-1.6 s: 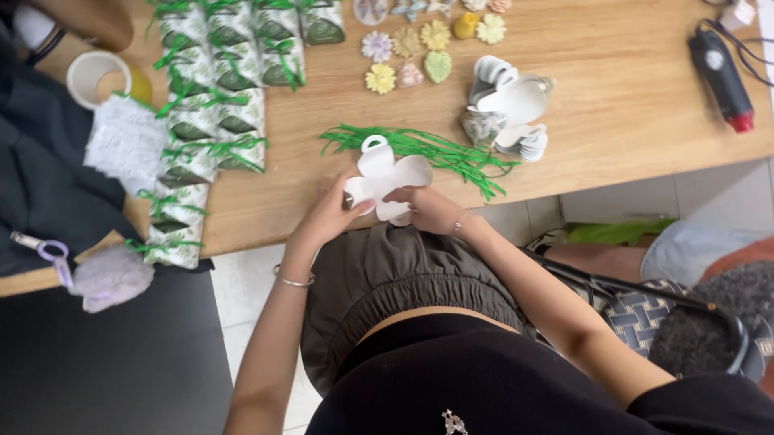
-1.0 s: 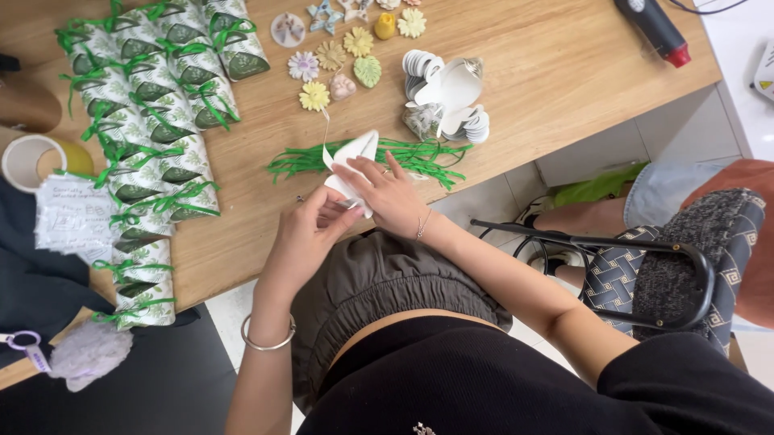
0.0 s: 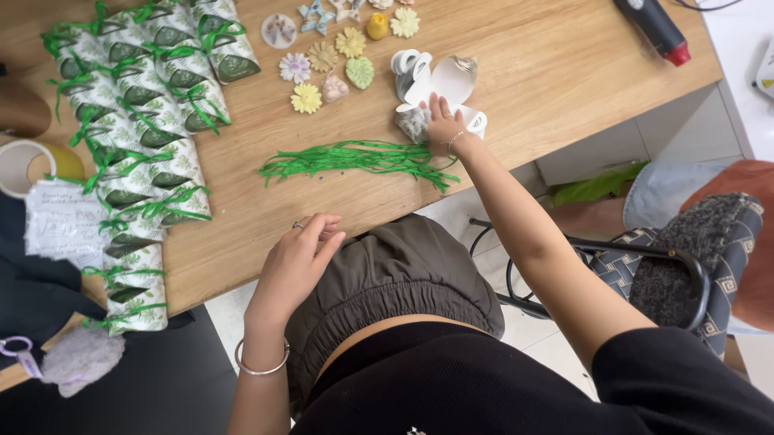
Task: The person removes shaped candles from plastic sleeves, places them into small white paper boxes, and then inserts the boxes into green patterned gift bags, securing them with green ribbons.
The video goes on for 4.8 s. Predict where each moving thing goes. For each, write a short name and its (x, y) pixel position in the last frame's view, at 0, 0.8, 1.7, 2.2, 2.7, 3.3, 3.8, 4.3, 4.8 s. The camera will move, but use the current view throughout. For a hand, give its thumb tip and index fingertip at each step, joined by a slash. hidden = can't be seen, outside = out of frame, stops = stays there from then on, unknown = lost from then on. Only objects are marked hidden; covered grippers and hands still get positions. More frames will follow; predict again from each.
green leaf-patterned gift box: (185, 203) (180, 208) (345, 205) (350, 202) (353, 211) (343, 197) stops
green ribbon: (179, 199) (177, 203) (343, 195) (339, 193) (328, 191) (332, 184) (335, 183) (338, 181) (342, 179)
left hand: (340, 235)/(334, 224) (165, 218)/(156, 196) (342, 209)/(333, 198) (335, 195)/(334, 197) (345, 199)/(346, 200) (335, 196)/(331, 193) (336, 193)/(329, 191) (337, 190)/(326, 185) (340, 195)/(328, 186)
right hand: (438, 142)/(422, 102) (370, 156)/(356, 147) (361, 181)/(366, 190) (367, 164)/(366, 138) (333, 207)/(332, 196) (344, 188)/(341, 182) (345, 191)/(347, 187) (346, 191)/(350, 185) (352, 190)/(359, 188)

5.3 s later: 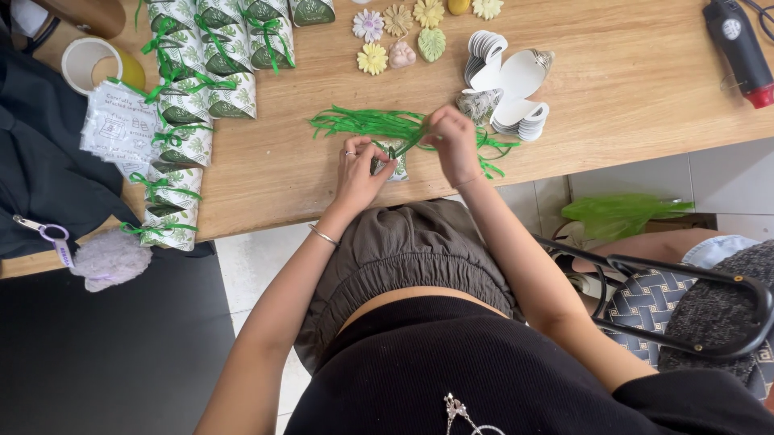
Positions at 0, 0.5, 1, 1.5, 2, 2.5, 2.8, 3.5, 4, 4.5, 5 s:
green ribbon: (408, 141) (414, 159) (420, 157) (398, 124) hidden hidden hidden hidden hidden hidden hidden
left hand: (395, 164)/(382, 160) (427, 176)/(388, 99) (372, 163)/(367, 165) (328, 115)/(320, 117) (394, 175)/(368, 155) (397, 200)/(372, 156) (395, 202)/(381, 145) (390, 179)/(376, 154) (386, 174)/(376, 158) (388, 174)/(375, 158) (378, 168)/(368, 178)
right hand: (435, 125)/(435, 125) (437, 154)/(431, 156) (447, 153)/(447, 144) (473, 141)/(475, 141) (406, 177)/(397, 138) (378, 176)/(382, 153) (389, 171)/(391, 154) (408, 165)/(407, 162) (402, 168)/(408, 170) (401, 169)/(403, 167) (405, 164)/(402, 167)

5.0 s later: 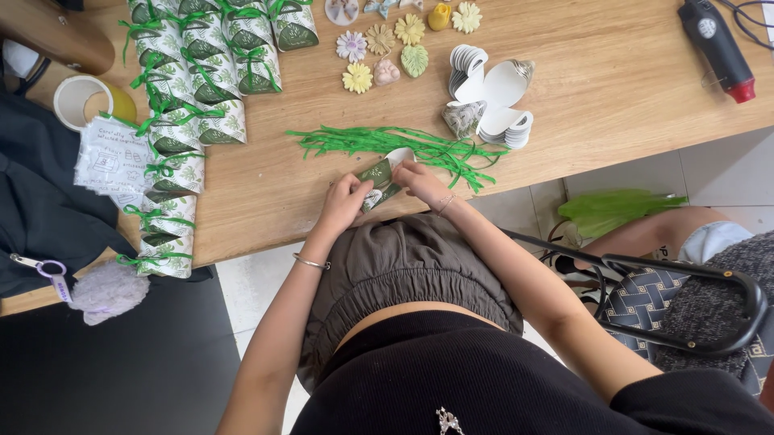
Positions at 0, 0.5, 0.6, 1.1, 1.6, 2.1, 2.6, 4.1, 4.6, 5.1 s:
printed clear plastic sleeve: hidden (383, 183) (383, 180) (375, 179) (371, 167) (376, 165) (380, 163) (370, 157) (315, 140) (341, 230)
peach daisy-shaped candle: hidden (385, 182) (386, 179) (380, 181) (373, 170) (369, 169) (381, 163) (373, 159) (410, 123) (400, 129)
left hand: (369, 180)/(360, 190) (360, 192)/(355, 158) (362, 194)/(349, 158) (371, 193)/(350, 164) (376, 173)/(350, 145) (347, 140)/(353, 157) (383, 163)/(371, 141) (366, 160)/(358, 142) (292, 144)/(297, 138) (368, 152)/(353, 144)
right hand: (397, 174)/(393, 176) (398, 177)/(398, 154) (389, 187)/(392, 160) (381, 204)/(372, 154) (378, 185)/(381, 161) (392, 161)/(379, 139) (407, 145)/(389, 140) (396, 163)/(390, 154) (431, 128)/(428, 125) (421, 137)/(411, 105)

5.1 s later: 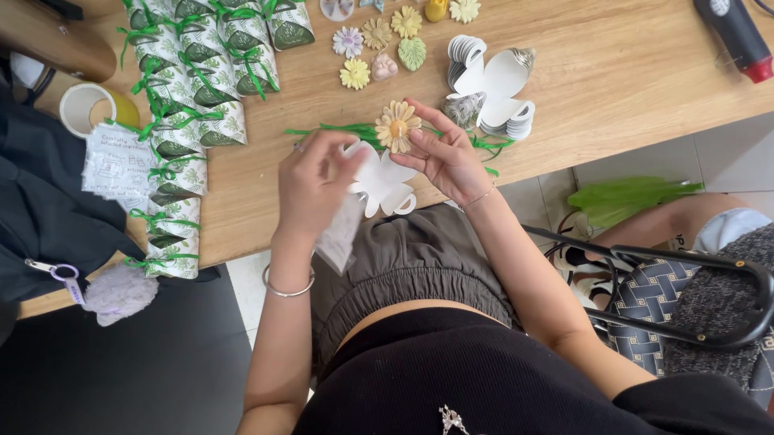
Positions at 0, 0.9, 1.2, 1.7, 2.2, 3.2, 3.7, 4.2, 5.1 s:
printed clear plastic sleeve: (340, 230) (348, 233) (354, 227) (354, 226) (355, 237) (355, 233) (355, 235) (366, 232) (369, 234)
peach daisy-shaped candle: (398, 126) (380, 143) (379, 139) (379, 134) (388, 138) (370, 134) (388, 130) (387, 136) (403, 127)
left hand: (364, 151)/(350, 143) (402, 184)/(363, 105) (399, 172)/(364, 110) (393, 167)/(357, 102) (400, 169)/(375, 118) (391, 158)/(349, 110) (405, 176)/(356, 93) (407, 163)/(363, 96) (404, 161)/(374, 107)
right hand: (419, 134)/(408, 101) (408, 138)/(387, 123) (411, 132)/(387, 114) (408, 142)/(393, 107) (405, 148)/(392, 114) (393, 155)/(385, 119) (415, 136)/(405, 108) (413, 137)/(379, 133) (438, 114)/(379, 124)

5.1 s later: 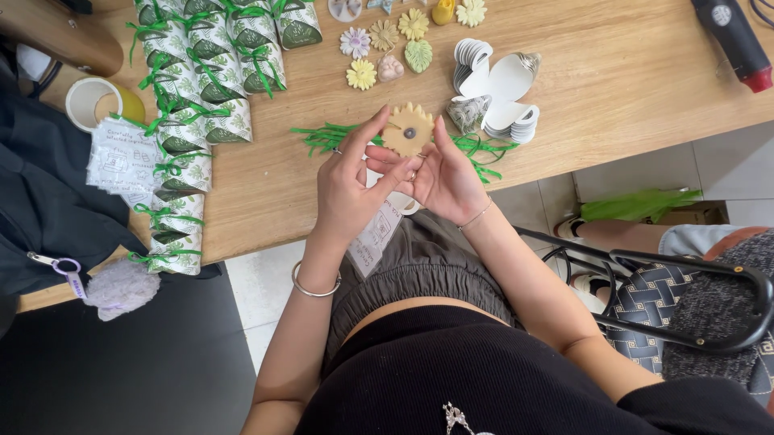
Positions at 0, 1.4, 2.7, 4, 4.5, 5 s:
printed clear plastic sleeve: (374, 237) (362, 247) (352, 243) (342, 241) (357, 247) (368, 242)
peach daisy-shaped candle: (409, 130) (402, 141) (395, 141) (405, 132) (412, 135) (402, 141)
left hand: (409, 164)/(381, 110) (392, 155)/(395, 137) (370, 148)/(381, 134) (381, 150)/(400, 150) (391, 148)/(375, 140) (388, 141)/(385, 143)
right hand: (444, 117)/(385, 127) (395, 169)/(408, 120) (389, 177)/(407, 108) (418, 150)/(412, 99) (417, 156)/(416, 104) (409, 165)/(406, 108)

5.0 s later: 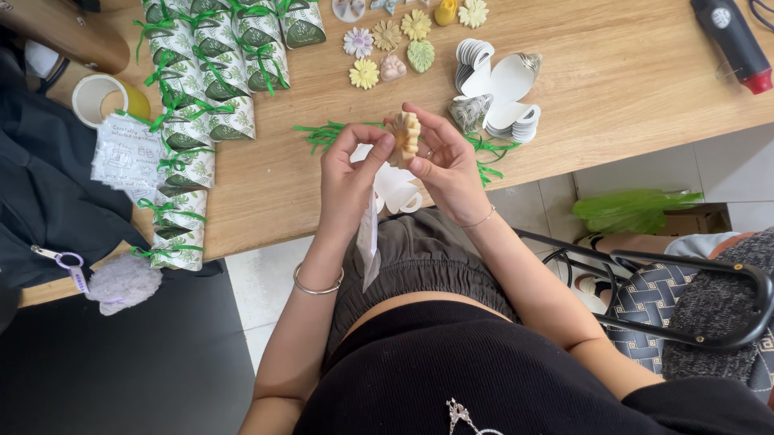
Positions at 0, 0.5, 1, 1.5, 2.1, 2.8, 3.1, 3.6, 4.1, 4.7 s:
printed clear plastic sleeve: (369, 239) (351, 228) (349, 229) (362, 255) (351, 251) (352, 183) (352, 172) (327, 176) (328, 258) (90, 170)
peach daisy-shaped candle: (404, 139) (392, 138) (388, 138) (433, 110) (446, 46) stops
left hand: (390, 139)/(387, 141) (378, 150)/(382, 143) (376, 148)/(394, 145) (395, 174)/(397, 165) (380, 170)/(385, 173) (336, 105)/(325, 106) (329, 108)/(310, 99) (289, 172)/(279, 179) (310, 243)/(308, 210) (43, 168)/(42, 136)
right hand: (410, 162)/(408, 106) (395, 167)/(403, 119) (383, 169)/(381, 126) (453, 96)/(431, 112) (444, 27)/(446, 27) (398, 87)/(390, 57) (357, 168)/(350, 156) (348, 183)/(337, 176) (342, 243)/(351, 239) (374, 189)/(368, 192)

